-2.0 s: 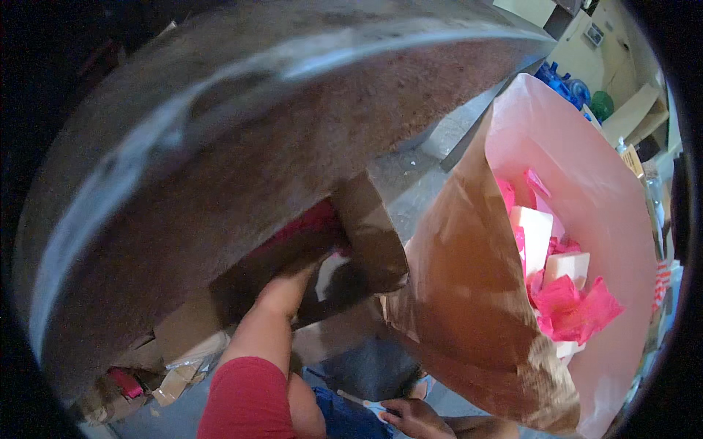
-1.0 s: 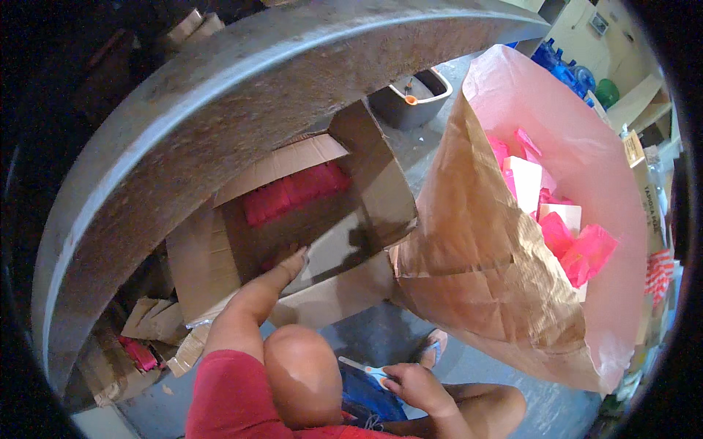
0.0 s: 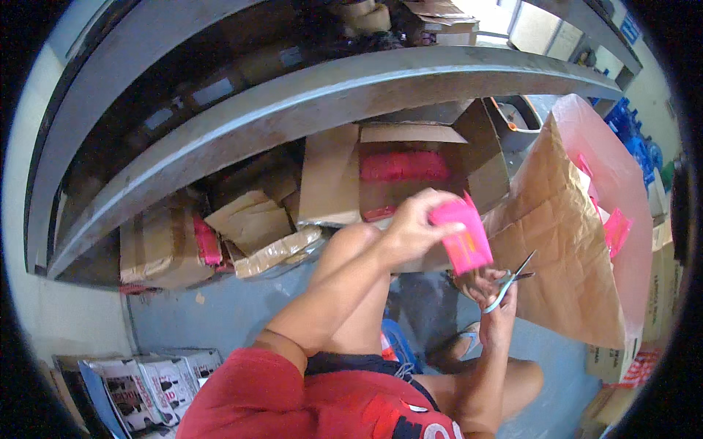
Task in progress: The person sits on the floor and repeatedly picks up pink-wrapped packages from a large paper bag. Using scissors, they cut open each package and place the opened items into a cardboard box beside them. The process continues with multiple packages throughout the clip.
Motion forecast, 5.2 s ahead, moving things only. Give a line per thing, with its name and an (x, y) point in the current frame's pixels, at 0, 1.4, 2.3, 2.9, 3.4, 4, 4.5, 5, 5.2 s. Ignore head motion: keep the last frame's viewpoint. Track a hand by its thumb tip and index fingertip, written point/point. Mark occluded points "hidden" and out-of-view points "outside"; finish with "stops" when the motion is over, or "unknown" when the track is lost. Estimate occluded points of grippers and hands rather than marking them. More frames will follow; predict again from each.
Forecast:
scissors with light blue handles: (509, 283) (496, 285) (484, 306) (461, 320) (464, 320) (463, 322) (458, 321) (449, 325) (444, 328)
pink wrapped package: (462, 235) (469, 275) (441, 288) (435, 303) (437, 305) (439, 308) (437, 308) (430, 315) (426, 320)
left hand: (459, 228)/(458, 201) (464, 255)/(461, 254) (452, 271)/(449, 268) (447, 291)/(444, 283) (448, 294)/(445, 285) (448, 295)/(446, 287) (446, 295)/(445, 288) (437, 303)/(437, 298) (432, 308)/(433, 306)
right hand: (485, 294)/(498, 274) (486, 282)/(495, 275) (478, 328)/(489, 310) (453, 344)/(469, 323) (457, 345)/(471, 325) (457, 346)/(472, 324) (453, 342)/(462, 334) (448, 343)/(457, 337) (444, 346)/(453, 340)

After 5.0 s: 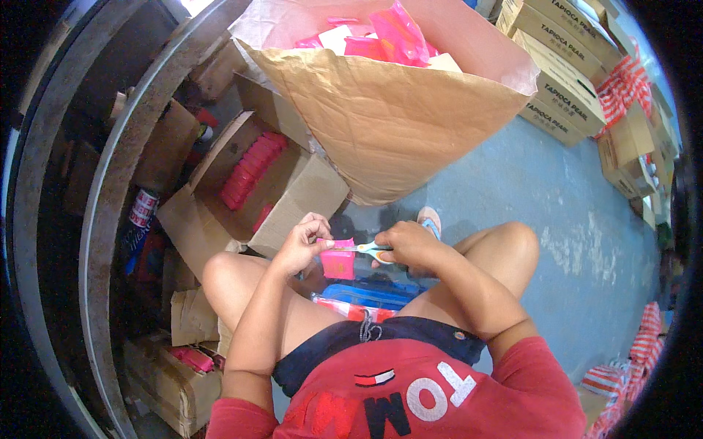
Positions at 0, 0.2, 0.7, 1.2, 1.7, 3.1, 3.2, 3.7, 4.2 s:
scissors with light blue handles: (364, 249) (363, 255) (361, 266) (362, 274) (362, 275) (369, 266) (380, 256) (352, 227) (376, 196)
pink wrapped package: (337, 259) (342, 265) (348, 283) (350, 291) (350, 291) (350, 283) (346, 280) (346, 253) (349, 230)
left hand: (332, 245)/(328, 242) (336, 252)/(335, 250) (345, 264)/(343, 263) (350, 271)/(347, 272) (352, 270)/(348, 271) (345, 257)/(345, 259) (340, 252)/(341, 255) (313, 226)/(321, 225) (283, 178)/(287, 176)
right hand: (378, 263)/(384, 250) (379, 268)/(384, 255) (377, 279)/(381, 263) (374, 287)/(381, 273) (374, 285)/(378, 273) (384, 289)/(378, 263) (391, 285)/(385, 259) (337, 250)/(345, 224) (348, 215)/(357, 187)

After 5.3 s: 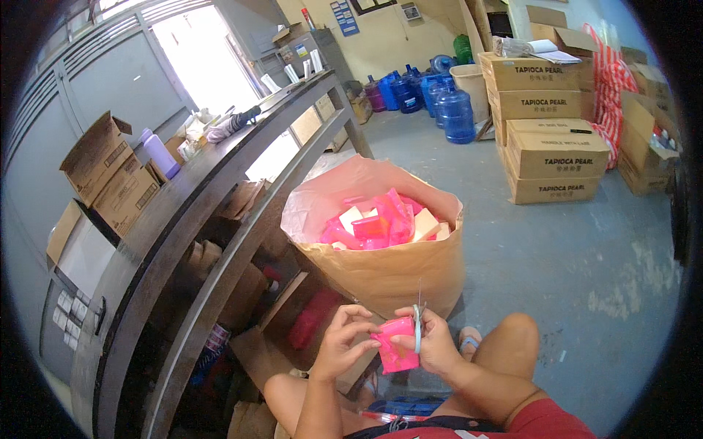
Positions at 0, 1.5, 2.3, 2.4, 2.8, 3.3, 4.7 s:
scissors with light blue handles: (418, 323) (415, 343) (371, 349) (364, 349) (359, 344) (357, 349) (346, 354)
pink wrapped package: (397, 345) (392, 344) (280, 315) (289, 316) (296, 324) (305, 328) (303, 333)
left hand: (379, 345)/(378, 331) (365, 329)/(410, 333) (258, 308)/(271, 293) (265, 311)/(279, 295) (265, 320)/(282, 304) (272, 323)/(291, 309) (266, 327)/(288, 307)
right hand: (393, 339)/(398, 314) (412, 357)/(398, 330) (372, 369)/(371, 345) (370, 367)/(368, 347) (360, 354)/(357, 344) (358, 359)/(354, 352) (349, 364)/(350, 373)

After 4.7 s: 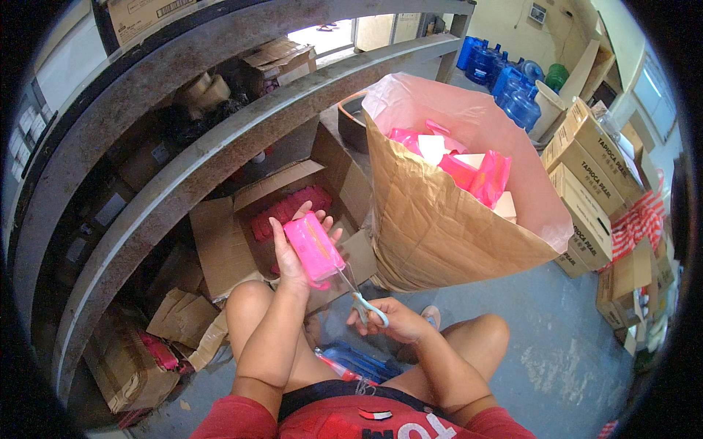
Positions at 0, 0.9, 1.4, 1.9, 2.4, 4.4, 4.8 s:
scissors with light blue handles: (360, 300) (354, 292) (356, 285) (368, 280) (371, 286) (369, 324) (383, 300)
pink wrapped package: (313, 247) (325, 254) (334, 261) (341, 270) (332, 267) (456, 144) (456, 144)
pink wrapped package: (276, 268) (276, 268) (276, 268) (276, 268) hidden hidden (294, 242)
left hand: (268, 218)/(308, 204) (290, 227)/(325, 205) (309, 238)/(339, 212) (337, 254)/(355, 220) (329, 255)/(347, 230) (293, 272)/(291, 266) (291, 238)/(287, 228)
right hand: (364, 316)/(350, 322) (355, 309)/(357, 315) (359, 304)/(356, 311) (368, 294)/(370, 307) (372, 303)/(378, 315) (379, 331)/(382, 325) (377, 310)/(387, 294)

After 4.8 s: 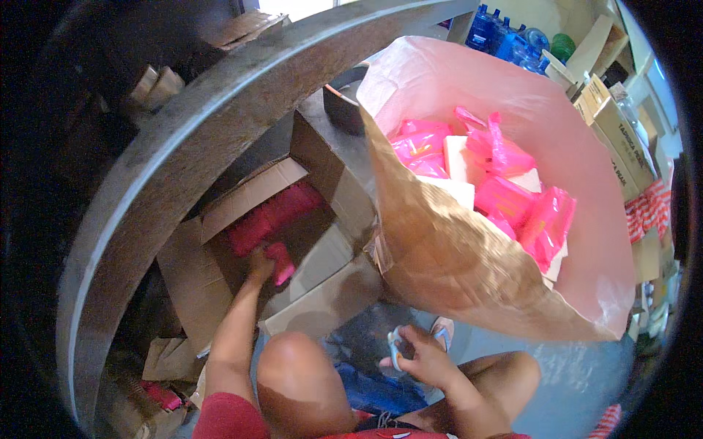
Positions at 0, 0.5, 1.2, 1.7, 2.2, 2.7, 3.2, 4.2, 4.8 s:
scissors with light blue handles: (393, 347) (420, 358) (391, 370) (372, 367) (372, 362) (379, 356) (381, 353) (388, 354) (387, 361)
pink wrapped package: (279, 263) (370, 364) (352, 316) (375, 329) (376, 325) (386, 323) (387, 317) (396, 329) (393, 342)
left hand: (276, 255)/(271, 243) (351, 345)/(348, 332) (325, 314)/(333, 306) (351, 330)/(357, 316) (351, 321)/(361, 314) (364, 326)/(366, 325) (365, 326)/(367, 322) (376, 340)/(378, 332) (382, 361)/(384, 356)
right hand: (386, 362)/(397, 336) (385, 381)/(406, 343) (385, 387)/(390, 386) (370, 378)/(375, 388) (367, 371)/(376, 383) (373, 364)/(381, 377) (372, 359)/(380, 373) (373, 358)/(384, 371) (380, 366)/(392, 377)

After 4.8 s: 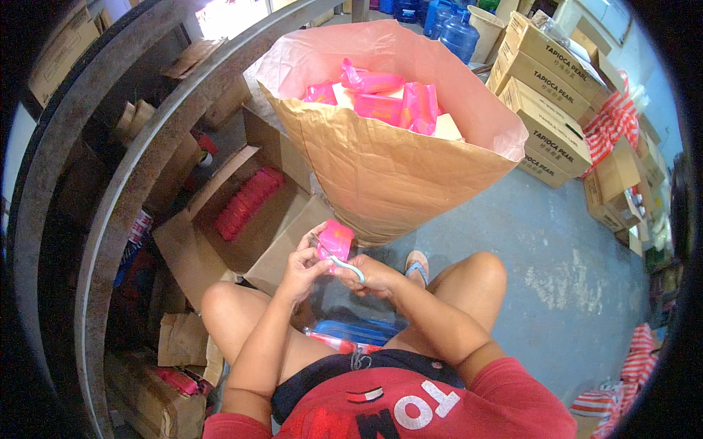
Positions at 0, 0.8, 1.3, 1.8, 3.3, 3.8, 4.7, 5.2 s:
scissors with light blue handles: (338, 262) (354, 264) (363, 251) (373, 265) (358, 229) (333, 238) (322, 286) (324, 276)
pink wrapped package: (335, 241) (299, 236) (347, 259) (364, 279) (317, 249) (268, 247) (250, 251) (259, 254)
left hand: (332, 261)/(333, 257) (292, 257)/(300, 239) (285, 254)/(294, 258) (328, 59)/(319, 54) (294, 256)/(293, 211) (225, 235)/(255, 214) (204, 247)/(239, 214) (209, 248)/(248, 214)
right hand: (332, 266)/(349, 281) (348, 289)/(357, 266) (352, 279)/(356, 249) (371, 292)/(366, 265) (327, 246)/(332, 216) (316, 265)/(320, 229) (331, 308)/(324, 304) (330, 299)/(327, 299)

